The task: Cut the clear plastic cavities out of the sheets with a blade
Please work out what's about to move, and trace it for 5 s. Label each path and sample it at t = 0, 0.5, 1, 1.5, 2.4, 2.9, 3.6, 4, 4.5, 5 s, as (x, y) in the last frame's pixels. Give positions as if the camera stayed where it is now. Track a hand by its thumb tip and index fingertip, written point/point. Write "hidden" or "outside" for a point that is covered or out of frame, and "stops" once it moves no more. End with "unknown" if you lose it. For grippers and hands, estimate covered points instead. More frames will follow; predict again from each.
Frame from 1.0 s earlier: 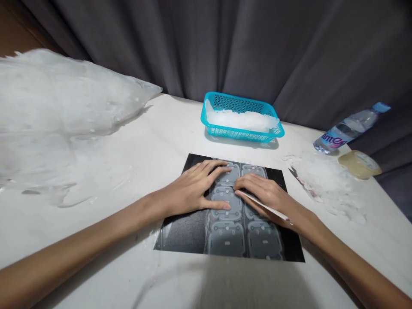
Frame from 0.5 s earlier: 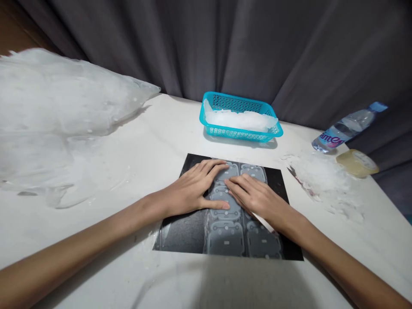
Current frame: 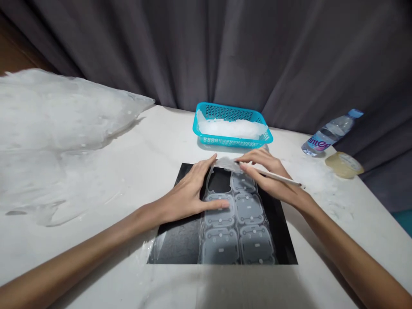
white-handled craft knife: (276, 177) (257, 195) (245, 196) (242, 204) (241, 187) (240, 191) (250, 207) (252, 199) (248, 182) (245, 184)
clear plastic cavity piece: (227, 165) (215, 173) (214, 181) (215, 174) (195, 186) (202, 182) (222, 180) (223, 188) (219, 172) (213, 113)
clear plastic cavity piece: (244, 182) (244, 182) (244, 182) (244, 182) (235, 178) (232, 179) hidden hidden (242, 179) (242, 179)
left hand: (227, 207)/(221, 156) (223, 172)/(214, 167) (228, 174)/(220, 178) (228, 173)/(217, 170) (205, 197)/(211, 186) (214, 174)/(216, 180) (230, 168)/(227, 172) (229, 176)/(223, 176) (210, 143)/(218, 159) (225, 119)/(218, 101)
right hand: (244, 166)/(237, 163) (240, 170)/(229, 163) (230, 178)/(226, 178) (227, 186)/(230, 182) (239, 173)/(240, 169) (238, 176)/(233, 172) (237, 181)/(235, 180) (244, 173)/(241, 171) (243, 170)/(244, 170) (240, 171)/(242, 169)

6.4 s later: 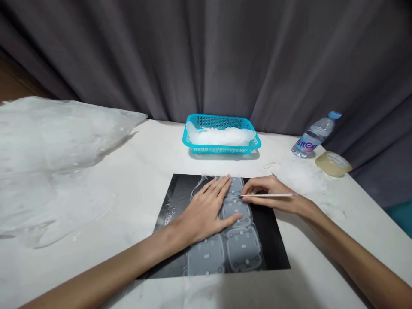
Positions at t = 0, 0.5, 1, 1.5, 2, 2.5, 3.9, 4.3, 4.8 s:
white-handled craft knife: (268, 196) (262, 197) (259, 205) (259, 211) (282, 169) (282, 201) (253, 184) (245, 212) (234, 229)
clear plastic cavity sheet: (223, 230) (220, 228) (220, 228) (220, 228) (220, 228) (220, 228) (236, 227) stops
clear plastic cavity piece: (234, 186) (234, 186) (234, 186) (234, 186) (243, 164) (221, 177) (208, 206) (208, 202) (198, 135)
left hand: (241, 215)/(234, 179) (235, 207)/(233, 180) (234, 208)/(231, 181) (235, 208)/(232, 180) (236, 205)/(226, 165) (228, 173)/(221, 175) (215, 214)/(212, 206) (219, 202)/(214, 202) (212, 151)/(210, 132)
right hand: (244, 199)/(242, 199) (239, 199)/(239, 201) (240, 201)/(237, 203) (237, 201)/(231, 197) (257, 158)/(252, 157) (254, 171)/(242, 173) (249, 174)/(248, 164) (234, 197)/(233, 193) (220, 216)/(221, 205)

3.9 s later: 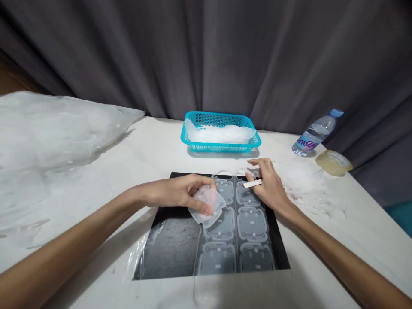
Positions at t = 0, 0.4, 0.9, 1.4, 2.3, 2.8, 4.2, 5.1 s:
white-handled craft knife: (253, 184) (245, 212) (234, 229) (272, 190) (255, 215) (257, 228) (262, 218) (234, 216)
clear plastic cavity piece: (207, 206) (207, 202) (197, 133) hidden hidden hidden hidden hidden
clear plastic cavity piece: (223, 191) (223, 191) (223, 191) (223, 191) (223, 191) (223, 191) (211, 182) (207, 190)
left hand: (214, 215)/(211, 206) (218, 202)/(213, 202) (212, 150)/(209, 130) (221, 221)/(226, 191) (222, 219)/(226, 192) (222, 220)/(226, 192) (221, 181)/(218, 179) (216, 206)/(209, 190)
right hand: (249, 173)/(248, 163) (233, 196)/(232, 192) (220, 216)/(221, 204) (266, 179)/(236, 187) (230, 211)/(227, 212) (229, 213)/(223, 214) (241, 188)/(231, 195) (228, 196)/(229, 205)

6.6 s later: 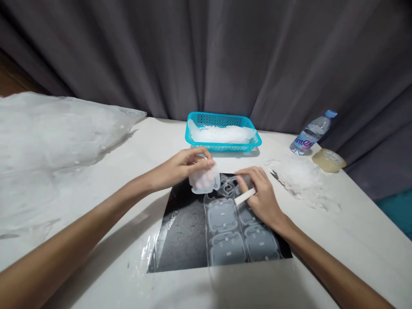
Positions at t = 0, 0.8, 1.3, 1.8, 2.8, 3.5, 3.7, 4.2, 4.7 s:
white-handled craft knife: (245, 196) (255, 225) (255, 226) (251, 252) (266, 238) (249, 222) (277, 216) (282, 195) (281, 207)
clear plastic cavity piece: (204, 176) (230, 193) (219, 189) (229, 178) (242, 212) (200, 133) hidden hidden hidden
left hand: (216, 161)/(209, 165) (230, 188)/(229, 191) (226, 177)/(219, 177) (226, 172)/(219, 170) (244, 200)/(241, 196) (205, 142)/(207, 132) (226, 181)/(225, 174) (250, 217)/(240, 180) (247, 226)/(247, 187)
right hand: (240, 183)/(237, 179) (243, 197)/(238, 194) (239, 215)/(242, 202) (235, 226)/(242, 220) (255, 202)/(254, 198) (244, 196)/(244, 200) (259, 191)/(253, 196) (255, 195)/(254, 193) (253, 208)/(250, 203)

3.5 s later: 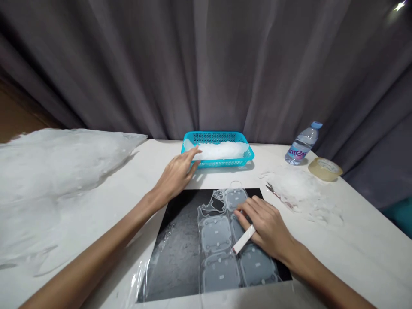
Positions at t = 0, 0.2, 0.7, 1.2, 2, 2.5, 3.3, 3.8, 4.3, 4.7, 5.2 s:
white-handled craft knife: (244, 239) (270, 231) (277, 209) (276, 221) (272, 227) (275, 228) (283, 188) (298, 217) (255, 232) (259, 229) (261, 241)
clear plastic cavity sheet: (233, 239) (233, 239) (234, 236) (227, 244) (228, 245) stops
clear plastic cavity piece: (236, 199) (236, 199) (236, 199) (236, 199) (236, 199) (236, 199) (250, 182) (231, 190) (232, 201) (229, 204) (226, 207)
left hand: (199, 160)/(202, 150) (220, 197)/(220, 190) (246, 234)/(236, 195) (243, 244)/(242, 201) (244, 230)/(241, 207) (245, 230)/(242, 206) (244, 230)/(233, 189) (239, 189)/(232, 194) (242, 203)/(237, 199) (241, 210)/(229, 202) (236, 215)/(225, 207)
right hand: (239, 212)/(239, 215) (251, 206)/(247, 211) (250, 210)/(250, 208) (249, 224)/(246, 218) (247, 224)/(245, 226) (250, 224)/(248, 227) (263, 177)/(258, 178) (261, 196)/(250, 201) (241, 211)/(247, 216) (239, 213)/(245, 218) (242, 216)/(246, 221)

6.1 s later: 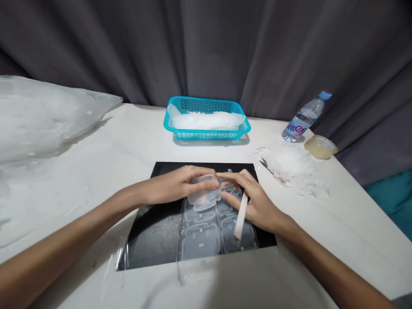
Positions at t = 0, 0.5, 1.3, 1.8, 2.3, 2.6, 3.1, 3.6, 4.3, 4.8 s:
white-handled craft knife: (241, 215) (236, 226) (238, 200) (279, 188) (270, 209) (269, 207) (266, 207) (270, 215) (286, 170) (298, 199)
clear plastic cavity sheet: (218, 220) (218, 219) (215, 220) (216, 216) (213, 209) stops
clear plastic cavity piece: (204, 192) (196, 175) (191, 138) (204, 124) stops
clear plastic cavity piece: (229, 204) (229, 204) (229, 204) (229, 204) (229, 204) (229, 204) (229, 204) (229, 204) (246, 157) (226, 167)
left hand: (220, 185)/(210, 195) (208, 167)/(201, 176) (196, 127)/(195, 135) (226, 192)/(225, 180) (222, 206)/(224, 169) (229, 209)/(231, 180) (233, 214)/(233, 187) (233, 211)/(234, 187) (231, 214)/(228, 167) (233, 165)/(222, 170)
right hand: (225, 194)/(217, 178) (228, 194)/(225, 198) (234, 180)/(233, 180) (259, 171)/(241, 179) (243, 208)/(241, 210) (240, 205)/(238, 208) (238, 206)/(237, 208) (241, 204)/(240, 211) (263, 157)/(255, 156) (264, 172)/(248, 169)

